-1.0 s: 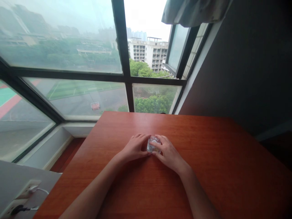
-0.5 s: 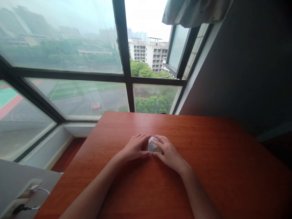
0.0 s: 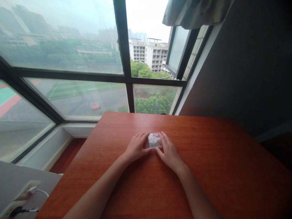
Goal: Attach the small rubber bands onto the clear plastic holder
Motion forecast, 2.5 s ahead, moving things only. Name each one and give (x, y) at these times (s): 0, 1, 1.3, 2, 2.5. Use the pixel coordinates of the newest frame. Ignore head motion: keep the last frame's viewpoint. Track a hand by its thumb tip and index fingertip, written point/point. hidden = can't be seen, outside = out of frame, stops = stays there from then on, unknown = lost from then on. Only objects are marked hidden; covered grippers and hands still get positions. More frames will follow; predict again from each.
small clear plastic box of rubber bands: (155, 141) (170, 133) (178, 133) stops
left hand: (153, 149)/(152, 134) (153, 145)/(151, 135) (152, 145)/(152, 136) (148, 146)/(149, 148) (150, 150)/(149, 151)
right hand: (158, 148)/(159, 133) (169, 140)/(176, 129) (176, 138)/(184, 130) (150, 152)/(149, 150) (150, 152)/(149, 152)

